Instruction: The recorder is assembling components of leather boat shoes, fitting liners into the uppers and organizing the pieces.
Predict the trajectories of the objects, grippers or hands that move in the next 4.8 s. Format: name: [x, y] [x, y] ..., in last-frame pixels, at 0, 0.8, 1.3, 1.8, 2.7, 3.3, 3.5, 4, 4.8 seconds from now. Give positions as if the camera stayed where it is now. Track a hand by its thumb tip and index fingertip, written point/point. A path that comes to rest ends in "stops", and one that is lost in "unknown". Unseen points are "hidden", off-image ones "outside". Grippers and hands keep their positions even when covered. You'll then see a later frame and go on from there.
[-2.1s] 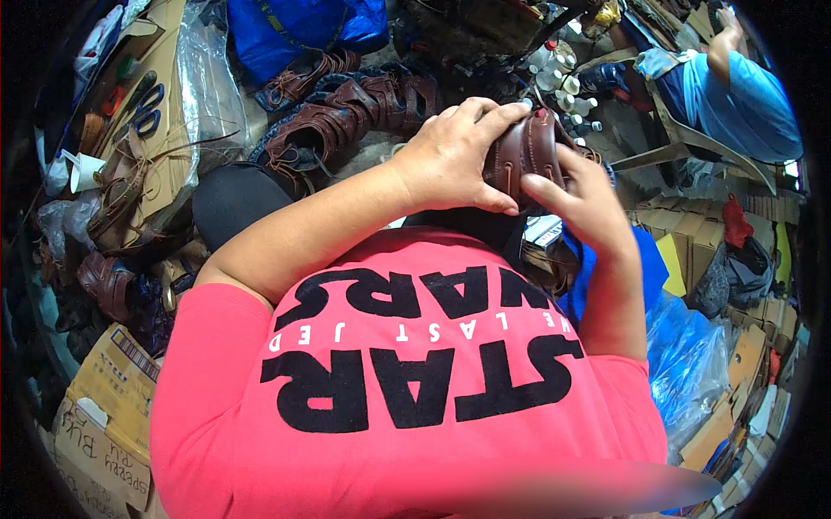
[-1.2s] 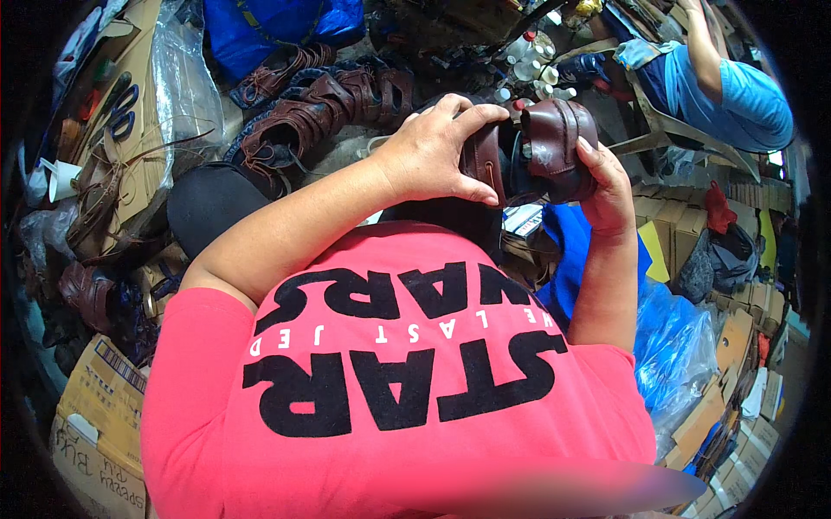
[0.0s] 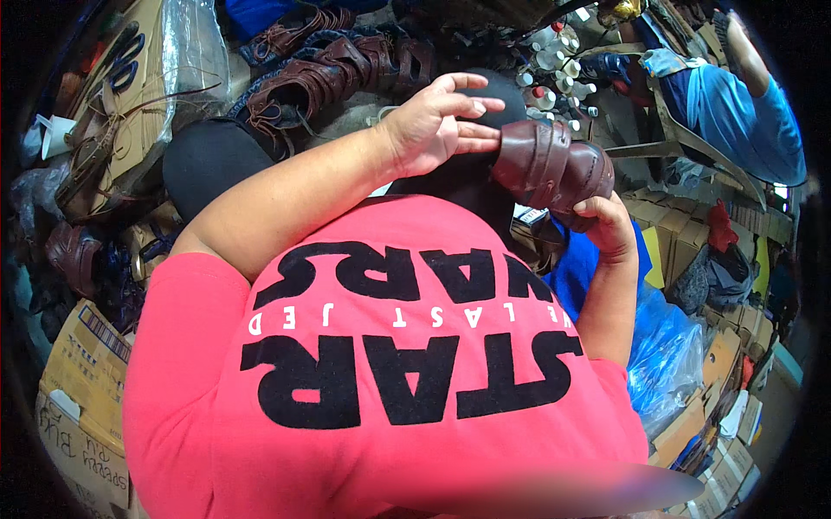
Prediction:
nested brown and navy boat shoe uppers: [551, 166] [544, 146] [507, 104] [560, 85] [271, 145] [273, 165] [271, 165] [380, 68] [224, 108]
left hand: [481, 107]/[487, 84] [510, 134]/[507, 136] [507, 89]/[489, 66] [484, 98]/[501, 29] [189, 138]/[195, 101] [235, 181]/[220, 157] [233, 176]/[220, 152] [364, 188]/[346, 133] [316, 224]/[281, 227]
right hand: [585, 205]/[566, 169] [560, 150]/[548, 136] [486, 188]/[500, 169] [606, 101]/[627, 77] [326, 173]/[291, 75] [345, 154]/[290, 86] [344, 151]/[289, 82] [455, 17]/[404, 16] [407, 25]/[360, 46]

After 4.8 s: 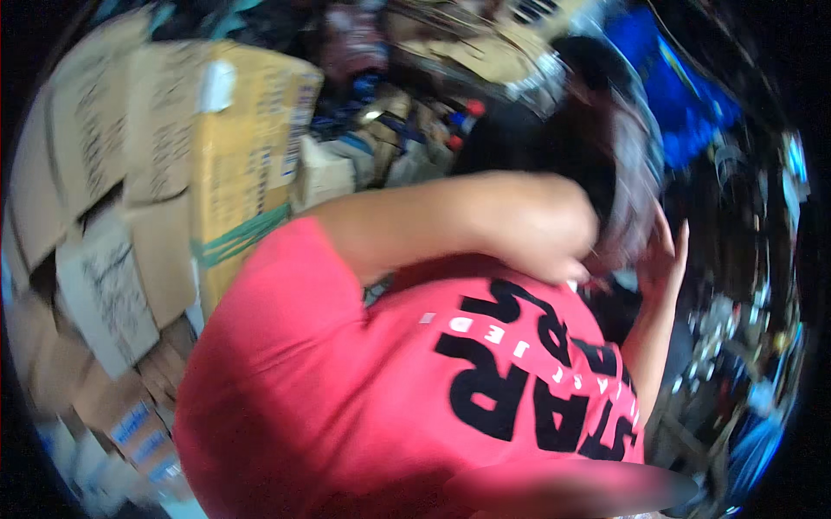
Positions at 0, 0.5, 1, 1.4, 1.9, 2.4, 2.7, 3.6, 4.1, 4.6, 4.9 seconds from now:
nested brown and navy boat shoe uppers: [610, 162] [502, 156] [592, 195] [549, 208] [556, 164] [570, 179] [578, 167] [571, 187] [564, 160] [558, 162] [600, 169]
left hand: [575, 282]/[546, 252] [478, 261]/[489, 243] [557, 250]/[572, 236] [514, 283]/[536, 274] [582, 194]/[593, 192] [578, 195]/[580, 189] [598, 185]/[592, 168] [572, 217]/[559, 212] [580, 211]/[565, 209] [594, 218]/[580, 216] [617, 253]/[605, 246]
right hand: [685, 225]/[652, 202] [631, 189]/[623, 187] [554, 247]/[561, 225] [529, 232]/[528, 222] [595, 178]/[591, 177] [576, 218]/[569, 207] [614, 193]/[608, 177] [576, 194]/[584, 172] [568, 184]/[582, 185] [581, 177]/[572, 153] [623, 187]/[634, 168]

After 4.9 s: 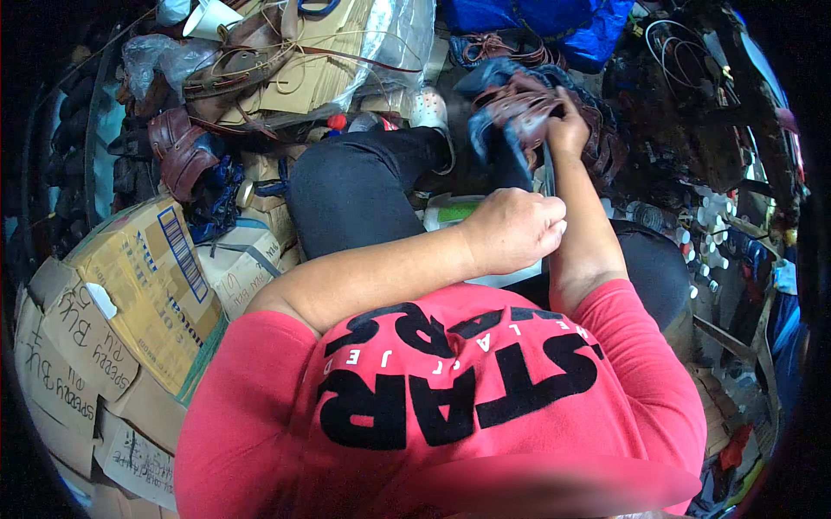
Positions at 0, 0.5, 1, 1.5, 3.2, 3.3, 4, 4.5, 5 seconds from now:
nested brown and navy boat shoe uppers: [517, 114] [465, 123] [453, 119] [460, 111] stops
pair of laced brown and navy shoe uppers: hidden hidden hidden hidden [630, 359] [663, 401] [685, 392] [676, 341] [680, 341]
left hand: [558, 228]/[540, 225] [501, 192]/[485, 193] [527, 198]/[513, 195] [467, 168]/[453, 167] [457, 151]/[450, 139] [465, 152]/[461, 140] [568, 199]/[569, 166] [673, 295]/[672, 257] [697, 295]/[695, 243]
right hand: [556, 118]/[561, 90] [502, 141]/[508, 105] [490, 106]/[476, 81] [497, 122]/[498, 92] [640, 376]/[629, 353] [654, 381]/[651, 357] [670, 369]/[659, 376] [666, 349]/[642, 322] [662, 345]/[634, 330]

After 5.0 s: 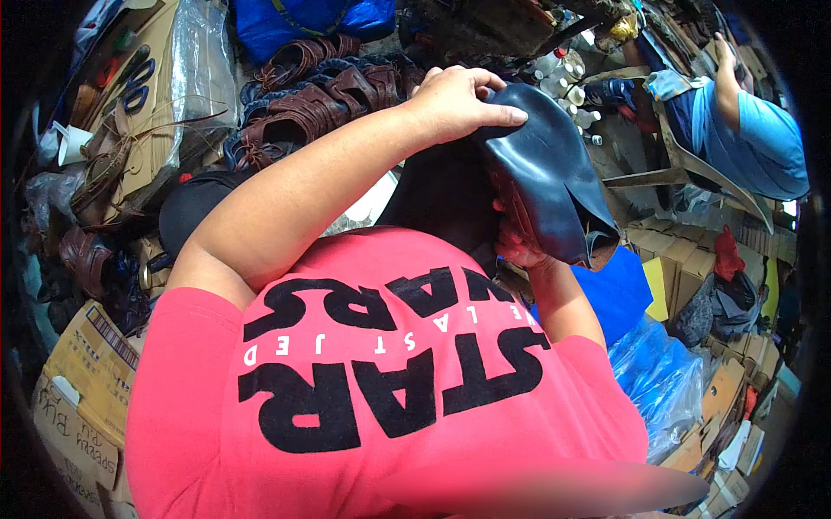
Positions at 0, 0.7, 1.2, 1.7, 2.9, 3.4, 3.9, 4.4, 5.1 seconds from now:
pair of laced brown and navy shoe uppers: [548, 175] [532, 173] [543, 188] [527, 179] [498, 170] [517, 174] [516, 217] [488, 151] [509, 146]
brown and navy boat shoe upper: hidden hidden hidden hidden [480, 240] [467, 257] [553, 220] [584, 203] [595, 188]
left hand: [519, 120]/[498, 90] [497, 114]/[490, 95] [487, 181]/[534, 156] [477, 221]/[504, 182] [479, 208]/[496, 100] [501, 209]/[519, 108] [463, 226]/[549, 168] [467, 227]/[482, 224] [471, 197]/[484, 198]
right hand: [542, 194]/[495, 197] [536, 189]/[498, 183] [564, 142]/[545, 111] [555, 129]/[542, 126] [463, 266]/[470, 259] [482, 254]/[481, 253] [599, 252]/[574, 224] [627, 249]/[608, 216] [638, 234]/[614, 198]

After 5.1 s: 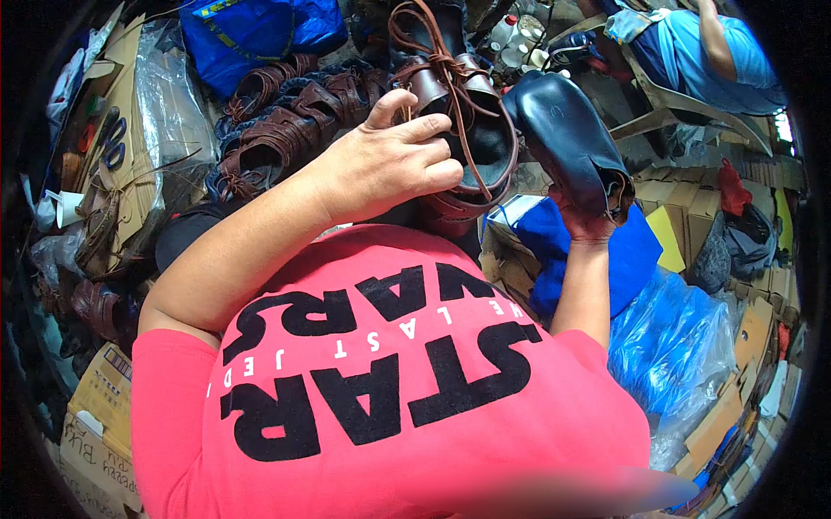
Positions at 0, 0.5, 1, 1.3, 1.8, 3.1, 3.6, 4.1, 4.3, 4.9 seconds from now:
pair of laced brown and navy shoe uppers: [452, 117] [470, 122] [467, 72] [431, 98] [406, 82] [437, 69] [439, 72] [429, 68] [424, 66] [437, 75]
brown and navy boat shoe upper: [569, 143] [626, 113] [468, 145] [477, 180] [470, 167] hidden hidden [455, 187] [453, 184] hidden
brown and navy boat shoe upper: [505, 157] [505, 157] [505, 157] [505, 157] [468, 170] [534, 158] [523, 166] [520, 163] [513, 160] [523, 145]
left hand: [426, 176]/[438, 174] [433, 174]/[455, 167] [469, 199]/[465, 130] [436, 211]/[445, 135] [427, 214]/[434, 135] [455, 166]/[533, 144] [458, 171]/[525, 148] [437, 165]/[505, 155] [436, 163]/[503, 156] [453, 172]/[506, 174]
right hand: [626, 183]/[593, 151] [680, 174]/[660, 125] [423, 180]/[432, 149] [547, 153]/[554, 141] [487, 170]/[483, 162] [578, 178]/[558, 174] [544, 147]/[514, 143] [555, 121]/[504, 133] [549, 117]/[501, 130] [559, 131]/[519, 126]

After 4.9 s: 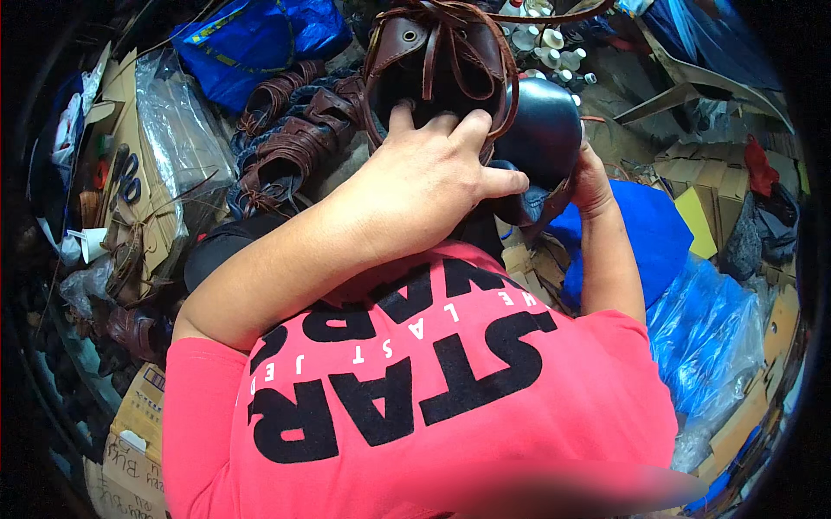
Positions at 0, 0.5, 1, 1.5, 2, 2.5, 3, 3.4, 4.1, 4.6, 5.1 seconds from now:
pair of laced brown and navy shoe uppers: [439, 80] [437, 81] [391, 108] [386, 105] [352, 114] [265, 145] [260, 184] [265, 182] [189, 202] [82, 254] [107, 347]
brown and navy boat shoe upper: hidden hidden [465, 177] [459, 161] [439, 154] [359, 139] [328, 143] [336, 128] [437, 41] [445, 38] [412, 60]
brown and navy boat shoe upper: [539, 149] [531, 157] [510, 174] hidden hidden hidden hidden hidden hidden hidden hidden
left hand: [467, 184]/[523, 181] [459, 188]/[521, 171] [433, 216]/[427, 127] [431, 215]/[394, 174] [415, 199]/[388, 170] [359, 202]/[337, 150] [345, 225]/[349, 199] [361, 215]/[348, 174] [246, 203]/[255, 166] [132, 302]/[115, 290] [114, 339]/[97, 346]
right hand: [579, 122]/[537, 118] [589, 134]/[528, 119] [501, 165]/[517, 145] [487, 176]/[490, 163] [514, 150]/[515, 143] [370, 102]/[366, 79] [352, 192]/[345, 103] [333, 177]/[354, 101] [483, 45]/[453, 36] [492, 35]/[457, 30] [465, 57]/[430, 52]

